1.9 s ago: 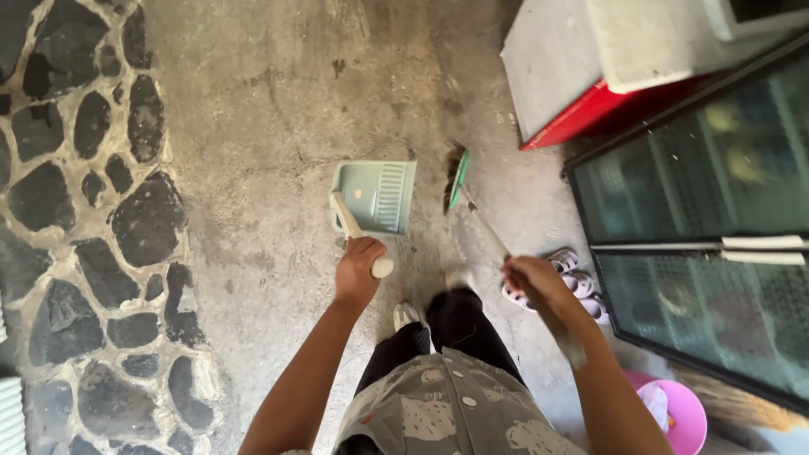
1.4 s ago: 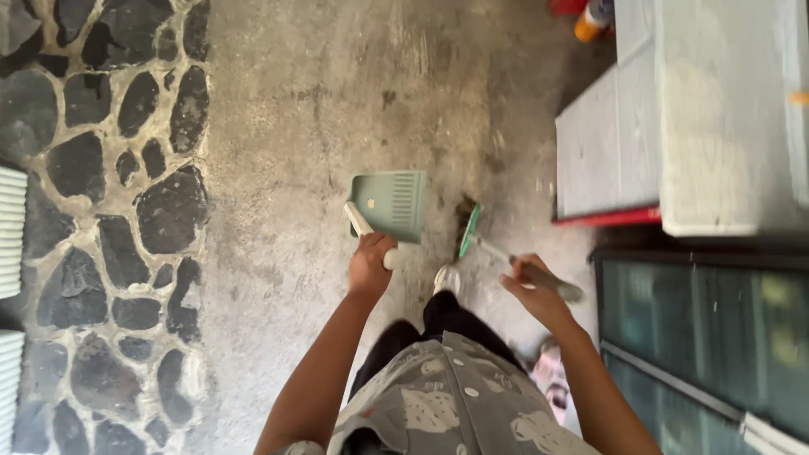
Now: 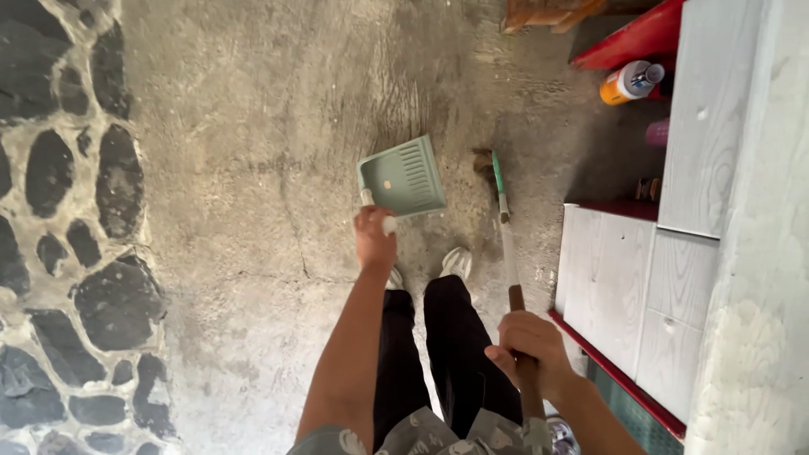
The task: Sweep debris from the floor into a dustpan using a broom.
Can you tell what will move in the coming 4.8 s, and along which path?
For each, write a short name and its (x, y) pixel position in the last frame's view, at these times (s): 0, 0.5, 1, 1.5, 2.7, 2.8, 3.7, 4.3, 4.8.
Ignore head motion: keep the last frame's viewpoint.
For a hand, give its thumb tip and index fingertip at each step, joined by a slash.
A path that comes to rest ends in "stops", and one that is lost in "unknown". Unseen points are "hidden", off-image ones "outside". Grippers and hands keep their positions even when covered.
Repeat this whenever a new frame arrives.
broom with green head: (508, 243) (517, 211) (618, 176) (597, 171) (567, 167) (558, 170) (575, 198) (574, 154) (543, 160)
left hand: (392, 234)/(392, 213) (511, 321)/(543, 334) (561, 242)/(570, 258) (547, 233)/(542, 262) (587, 300)/(577, 313) (609, 326)/(572, 338) (551, 278)/(544, 290) (573, 256)/(566, 264) (589, 312)/(555, 334)
right hand: (485, 343)/(509, 353) (486, 272)/(519, 288) (554, 227)/(561, 240) (538, 220)/(552, 230) (534, 230)/(546, 243) (534, 233)/(559, 252) (531, 246)/(546, 253) (544, 215)/(558, 220) (526, 251)/(546, 246)

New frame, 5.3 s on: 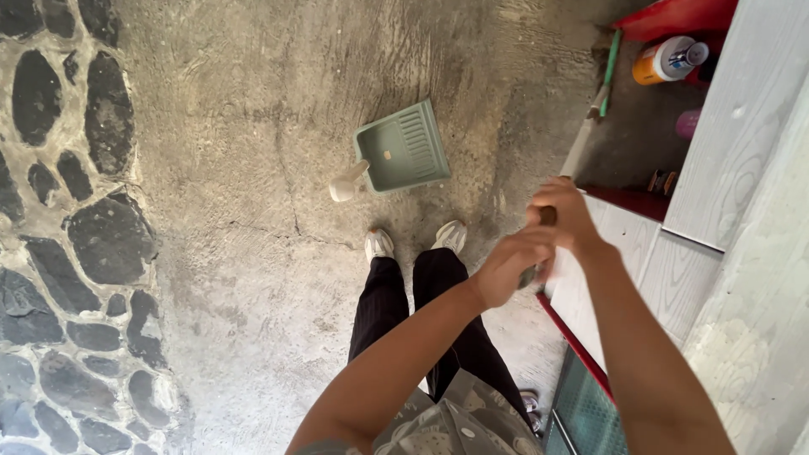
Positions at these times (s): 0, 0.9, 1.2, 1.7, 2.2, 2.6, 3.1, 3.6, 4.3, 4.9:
broom with green head: (578, 149) (596, 161) (547, 178) (587, 202) (605, 210) (537, 209) (600, 201) (536, 195) (577, 151) (621, 204)
left hand: (550, 257)/(550, 277) (553, 268)/(532, 284) (533, 319)/(516, 326) (558, 383)/(537, 389) (574, 319)/(565, 289) (554, 338)/(521, 343) (562, 304)/(550, 295) (501, 256)/(490, 264) (527, 233)/(505, 246) (595, 294)/(577, 290)
right hand: (529, 222)/(542, 223) (525, 218)/(542, 225) (492, 234)/(518, 249) (531, 260)/(547, 276) (547, 245)/(549, 246) (500, 239)/(524, 254) (552, 246)/(557, 252) (481, 209)/(500, 230) (531, 190)/(533, 189) (597, 254)/(588, 257)

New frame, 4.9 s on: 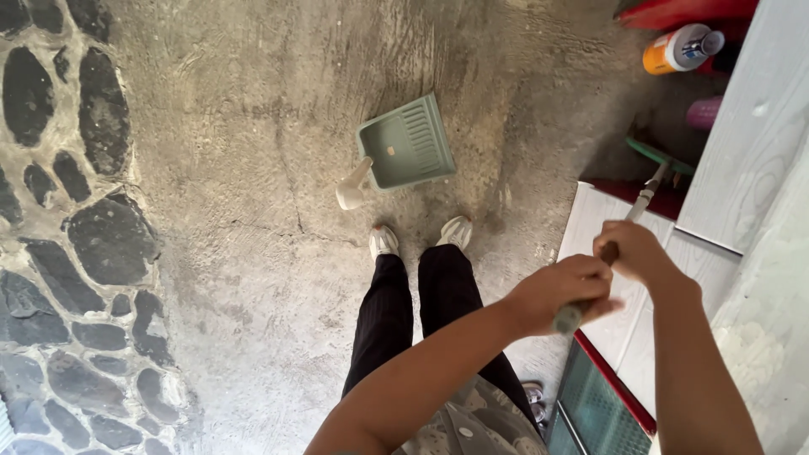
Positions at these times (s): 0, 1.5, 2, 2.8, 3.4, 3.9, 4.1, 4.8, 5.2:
broom with green head: (637, 209) (590, 181) (596, 201) (623, 202) (573, 203) (611, 207) (579, 200) (625, 199) (584, 203)
left hand: (613, 308)/(593, 304) (512, 210)/(521, 223) (518, 233)/(523, 241) (537, 255)/(543, 254) (517, 265)/(505, 274) (537, 256)/(540, 263) (518, 246)/(506, 259) (547, 253)/(551, 248) (517, 255)/(513, 269)
right hand: (609, 257)/(600, 259) (525, 209)/(548, 207) (528, 229)/(545, 230) (558, 228)/(566, 230) (516, 232)/(525, 230) (551, 239)/(558, 238) (520, 228)/(534, 230) (576, 226)/(573, 223) (531, 235)/(536, 235)

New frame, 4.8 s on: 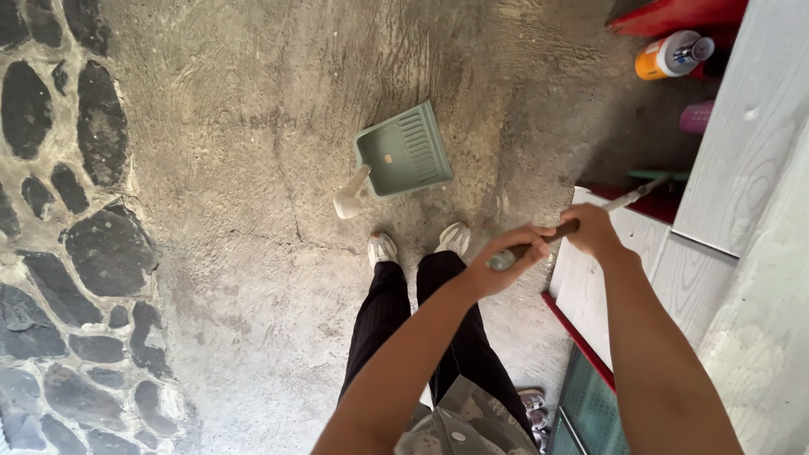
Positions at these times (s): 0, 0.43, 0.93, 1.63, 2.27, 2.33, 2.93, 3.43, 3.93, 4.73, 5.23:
green long-handled dustpan: (401, 154) (401, 154) (401, 154) (401, 154) (401, 154) (401, 154) (399, 183) (370, 199) (367, 196) (395, 216) (418, 238)
broom with green head: (618, 203) (579, 207) (604, 176) (553, 208) (610, 218) (610, 221) (513, 252) (545, 239) (451, 272) (545, 297) (582, 332)
left hand: (543, 256)/(547, 251) (514, 257)/(510, 271) (551, 278)/(551, 271) (580, 390)/(547, 381) (567, 336)/(574, 305) (553, 331)/(567, 298) (359, 235)/(350, 211) (354, 258)/(348, 237) (361, 249)/(353, 227) (386, 278)/(378, 258) (408, 301)/(404, 282)
right hand: (570, 230)/(567, 228) (526, 239)/(532, 240) (562, 200)/(576, 203) (527, 243)/(528, 246) (602, 242)/(596, 245) (589, 242)/(585, 246) (531, 345)/(543, 310) (557, 339)/(572, 305) (490, 373)/(490, 331) (537, 368)/(543, 353) (586, 433)/(594, 397)

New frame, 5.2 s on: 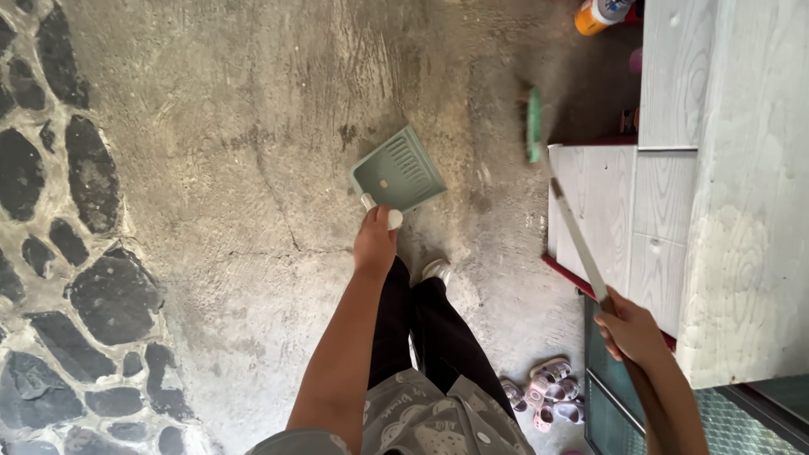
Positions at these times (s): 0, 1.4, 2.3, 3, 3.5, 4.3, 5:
green long-handled dustpan: (396, 173) (387, 197) (399, 221) (382, 209) (343, 215) (242, 231) (223, 242)
broom with green head: (570, 224) (481, 257) (540, 264) (536, 258) (486, 205) (390, 229) (265, 155)
left hand: (396, 227)/(388, 208) (386, 237)/(375, 221) (392, 266)/(386, 248) (380, 268)/(371, 248) (333, 283)/(319, 269) (246, 292)/(228, 287) (234, 300)/(217, 297)
right hand: (599, 318)/(599, 286) (513, 331)/(516, 292) (547, 340)/(549, 318) (539, 335)/(547, 312) (520, 294)/(527, 258) (477, 305)/(455, 267) (346, 218)/(326, 181)

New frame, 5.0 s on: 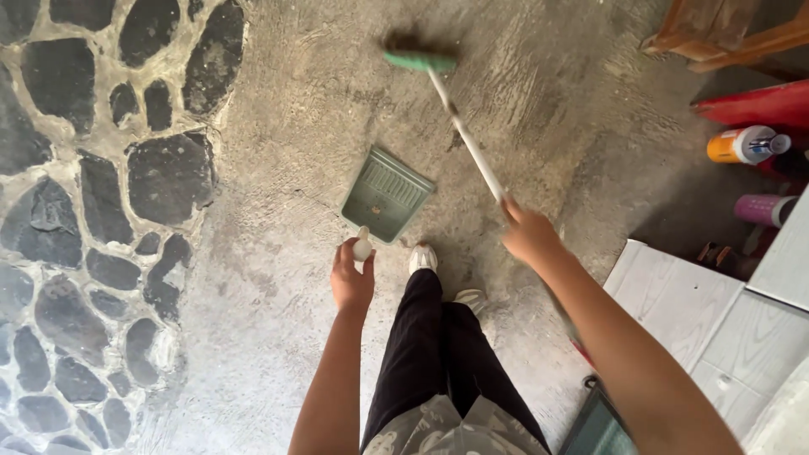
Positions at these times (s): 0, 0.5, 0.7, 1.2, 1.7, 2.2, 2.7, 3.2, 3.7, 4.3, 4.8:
green long-handled dustpan: (386, 196) (420, 186) (450, 185) (451, 201) (465, 206) (460, 218) (496, 221) (501, 226) stops
broom with green head: (470, 143) (545, 286) (572, 254) (502, 285) (623, 297) (523, 312) (642, 348) (577, 348) (585, 352) (588, 333) (616, 336)
left hand: (372, 253)/(358, 242) (401, 241)/(397, 221) (419, 233)/(420, 212) (427, 233)/(424, 214) (429, 245)/(425, 231) (449, 251)/(449, 231) (464, 263)/(465, 247) (481, 273)/(482, 257) (475, 273)/(477, 258) stops
right hand: (512, 235)/(507, 192) (603, 421)/(604, 380) (595, 387)/(610, 349) (528, 401)/(534, 358) (621, 415)/(633, 379) (557, 441)/(560, 396) outside/(638, 426) outside/(583, 429) outside outside/(612, 427) outside/(638, 445)

